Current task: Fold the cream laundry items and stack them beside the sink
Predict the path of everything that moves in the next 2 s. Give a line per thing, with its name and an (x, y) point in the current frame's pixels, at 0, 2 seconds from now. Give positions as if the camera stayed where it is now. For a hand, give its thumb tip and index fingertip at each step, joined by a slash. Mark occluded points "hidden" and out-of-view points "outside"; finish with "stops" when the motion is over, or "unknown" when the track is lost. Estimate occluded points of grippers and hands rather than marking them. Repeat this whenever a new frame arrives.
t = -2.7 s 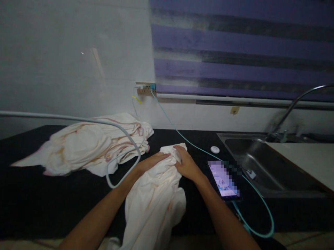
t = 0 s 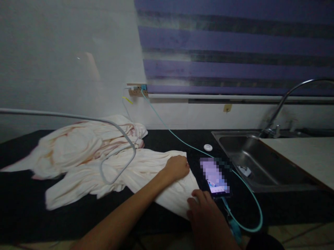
right hand: (195, 209)/(187, 207) (175, 161)/(179, 157)

